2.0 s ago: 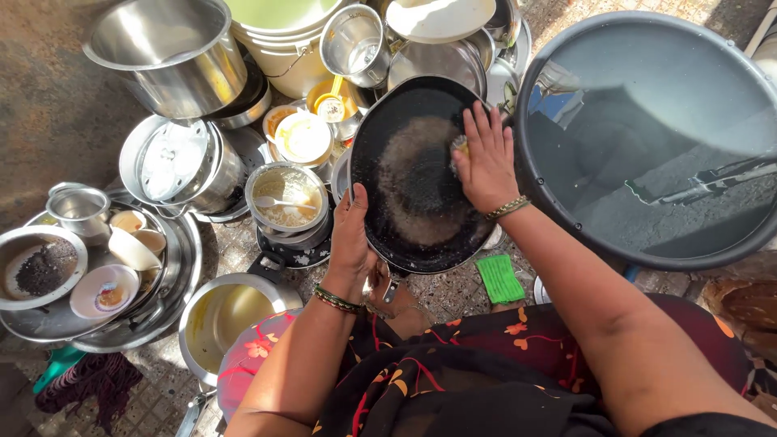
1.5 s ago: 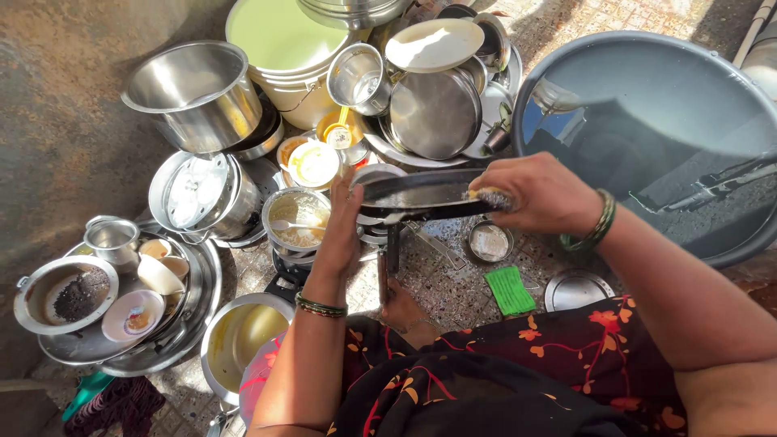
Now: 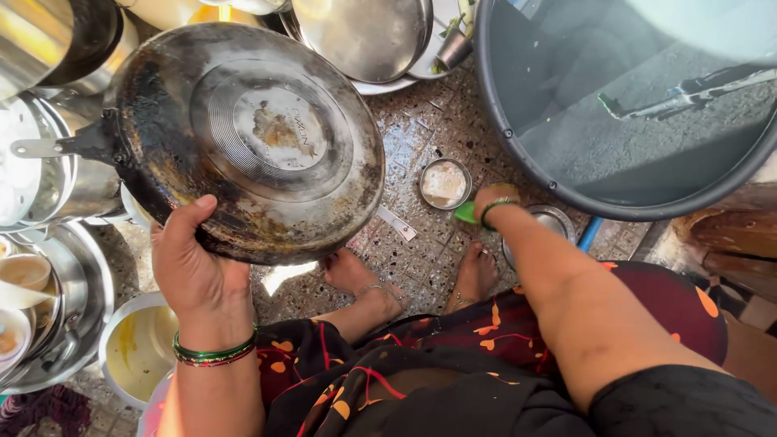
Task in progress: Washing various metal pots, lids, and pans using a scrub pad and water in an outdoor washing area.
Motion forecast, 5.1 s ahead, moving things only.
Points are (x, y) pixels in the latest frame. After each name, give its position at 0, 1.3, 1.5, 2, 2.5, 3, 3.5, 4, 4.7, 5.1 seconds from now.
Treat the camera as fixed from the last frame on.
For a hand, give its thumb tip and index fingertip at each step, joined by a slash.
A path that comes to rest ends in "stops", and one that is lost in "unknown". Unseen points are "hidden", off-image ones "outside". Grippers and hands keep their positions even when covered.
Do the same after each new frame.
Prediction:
black frying pan: (249, 143) (341, 168) (338, 187) (331, 163) (393, 228) (383, 206) (377, 190) (379, 191) (374, 210) (386, 216)
yellow scrubber: (500, 192) (506, 222) stops
green scrub pad: (466, 212) (317, 173) (373, 158) (331, 248) (381, 188) (440, 132) (359, 157) (437, 118) (318, 206) (315, 185)
left hand: (206, 201)/(187, 169) (305, 207)/(299, 187) (293, 210)/(286, 194) (299, 204)/(292, 187) (359, 255)/(368, 242) (333, 251)/(353, 243) (368, 235)/(370, 227) (351, 252)/(360, 233) (353, 251)/(360, 217) (357, 246)/(362, 214)
right hand: (478, 211)/(488, 202) (320, 148)/(328, 138) (378, 115)/(380, 78) (338, 186)/(333, 139) (363, 106)/(329, 95) (430, 64)/(405, 63) (354, 91)/(327, 72) (425, 33)/(397, 38) (327, 150)/(302, 141) (322, 175)/(297, 157)

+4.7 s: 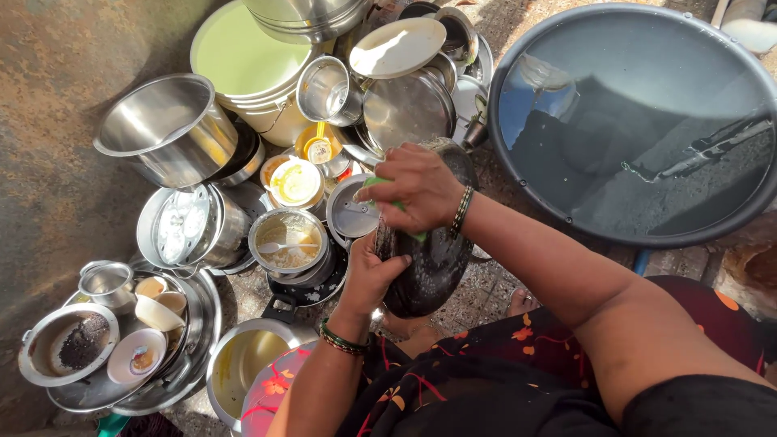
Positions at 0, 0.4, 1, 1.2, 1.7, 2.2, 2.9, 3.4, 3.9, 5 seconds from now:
black frying pan: (425, 231) (434, 238) (418, 228) (426, 247) (399, 215) (389, 208) (396, 213) (444, 118) outside (578, 281)
green scrub pad: (391, 200) (387, 194) (443, 152) (397, 194) (411, 189) (435, 186) (404, 203) (600, 143) outside (681, 241)
left hand: (410, 262)/(415, 237) (413, 260)/(416, 238) (397, 259)/(403, 240) (411, 258)/(415, 242) (378, 244)/(378, 227) (365, 242)/(364, 225) (367, 244)/(363, 228) (344, 198)/(353, 177) (345, 206)/(347, 197) (359, 232)/(361, 236)
right hand: (392, 186)/(375, 183) (388, 205)/(370, 197) (449, 128)/(436, 94) (400, 188)/(368, 162) (408, 168)/(407, 130) (434, 169)/(441, 140) (398, 190)/(394, 151) (563, 103)/(564, 101) outside (671, 230)/(688, 217)

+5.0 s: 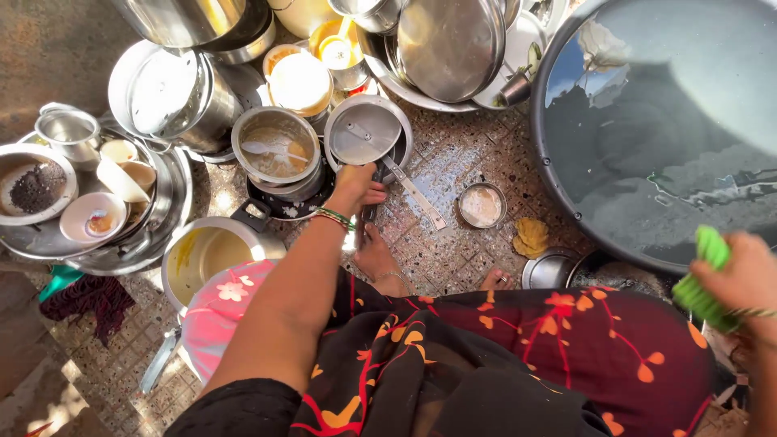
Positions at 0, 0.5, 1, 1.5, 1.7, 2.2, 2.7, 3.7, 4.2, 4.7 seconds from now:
green scrub pad: (707, 279) (450, 208) (457, 217) stops
pressure cooker lid with long metal handle: (363, 132) (363, 132) (363, 132) (358, 148) (359, 147) (376, 148) (379, 158) (402, 159) (383, 146) (368, 127)
small pressure cooker with black handle: (368, 140) (368, 140) (368, 140) (368, 140) (368, 140) (383, 159) (380, 165) (402, 158) (395, 160) (395, 160)
left hand: (374, 165)/(373, 169) (383, 155)/(383, 162) (413, 153)/(372, 171) (424, 157)/(385, 168) (410, 167)/(406, 171) (375, 169)/(377, 191) (372, 178)/(373, 184) (383, 166)/(386, 175) (383, 165)/(376, 155) (341, 136)/(336, 114)
right hand: (695, 264)/(718, 256) (454, 210)/(446, 175) (515, 145)/(512, 135) (560, 160)/(558, 155) (561, 155)/(557, 151) (580, 155)/(579, 148) (422, 201)/(409, 165) (431, 182)/(428, 172) (440, 166)/(434, 144) (609, 138)/(598, 136)

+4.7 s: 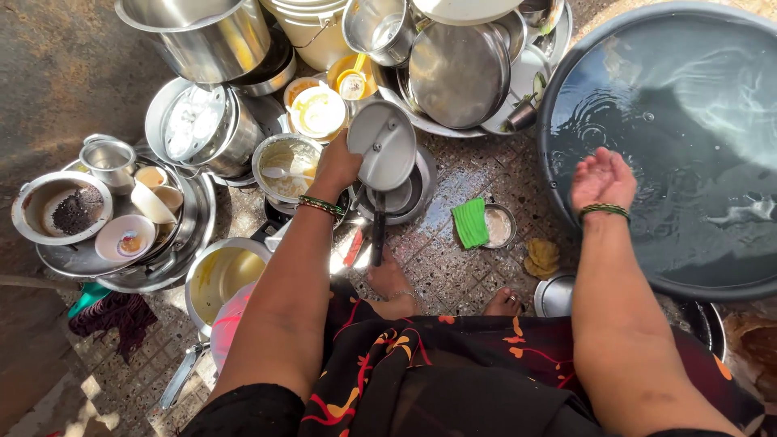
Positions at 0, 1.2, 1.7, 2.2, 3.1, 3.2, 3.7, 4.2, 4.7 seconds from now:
green scrub pad: (470, 223) (473, 218) (489, 213) (483, 222) (424, 138) (422, 151) (403, 184) (457, 147) (412, 184)
pressure cooker lid with long metal handle: (381, 146) (385, 183) (385, 90) (413, 136) (428, 154) (430, 150) (424, 147) stops
left hand: (356, 153)/(351, 134) (372, 194)/(392, 187) (377, 139)/(371, 114) (372, 139)/(393, 129) (383, 150)/(423, 146) (382, 148)/(421, 145) (374, 148)/(422, 159) (393, 148)/(425, 147) (365, 142)/(422, 153)
right hand: (616, 155)/(605, 153) (478, 215)/(471, 204) (490, 228)/(494, 214) (492, 223)/(492, 215) (421, 172)/(425, 133) (418, 183)/(422, 151) (401, 206)/(405, 188) (444, 172)/(456, 144) (431, 212)/(413, 185)

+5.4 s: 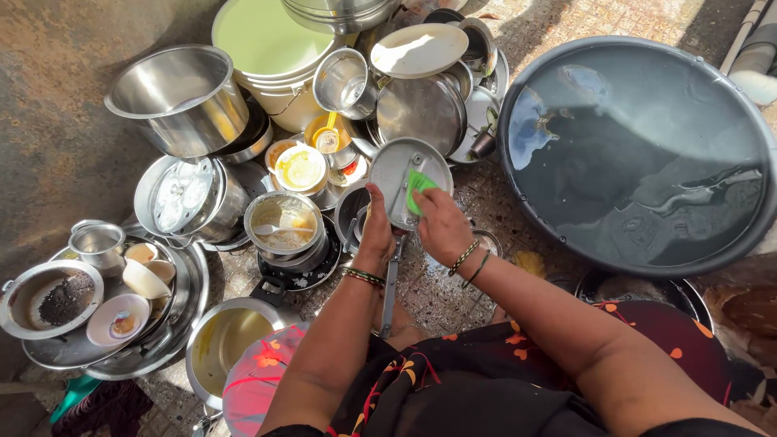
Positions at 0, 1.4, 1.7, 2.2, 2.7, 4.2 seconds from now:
green scrub pad: (420, 191) (400, 209) (434, 164) (433, 207) (433, 197) (457, 179)
pressure cooker lid with long metal handle: (410, 182) (410, 183) (413, 183) (413, 180) (420, 187) (447, 207)
left hand: (369, 185)/(402, 184) (368, 184)/(403, 190) (376, 181)/(411, 186) (368, 183)/(400, 181) (387, 190)/(416, 193) (434, 239)/(420, 211)
right hand: (426, 210)/(416, 187) (421, 235)/(399, 208) (439, 193)/(428, 162) (446, 221)/(429, 217) (442, 215)/(432, 195) (470, 184)/(449, 171)

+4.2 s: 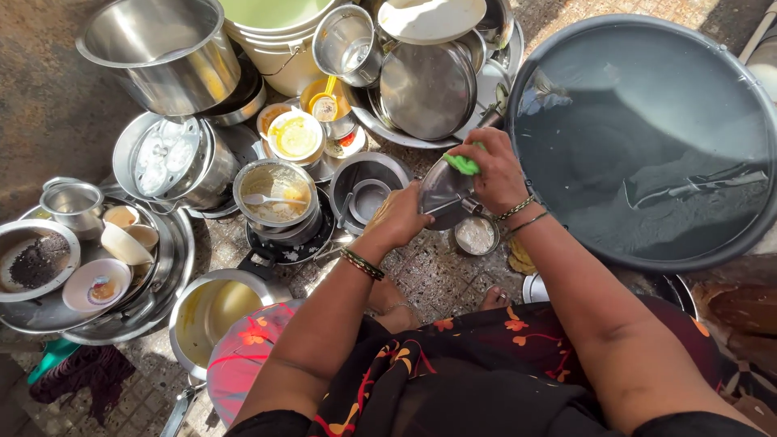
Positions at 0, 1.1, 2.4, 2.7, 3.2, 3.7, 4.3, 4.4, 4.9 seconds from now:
green scrub pad: (463, 161) (488, 137) (459, 149) (453, 166) (432, 197) (505, 159) (440, 202) (436, 202) (464, 179)
pressure cooker lid with long metal handle: (449, 191) (451, 169) (428, 162) (429, 164) (431, 163) (445, 168) (457, 192) (455, 193) (455, 211)
left hand: (434, 223)/(421, 193) (435, 209)/(411, 177) (413, 178)/(425, 188) (416, 182)/(426, 190) (413, 174)/(428, 185) (424, 200)/(423, 182) (432, 228)/(424, 165) (430, 228)/(419, 162) (432, 236)/(428, 193)
right hand: (475, 168)/(455, 153) (486, 131)/(490, 120) (463, 165)/(456, 150) (453, 176)/(451, 159) (440, 211)/(423, 193) (512, 173)/(499, 149) (452, 214)/(432, 212) (451, 203)/(429, 202) (461, 193)/(448, 188)

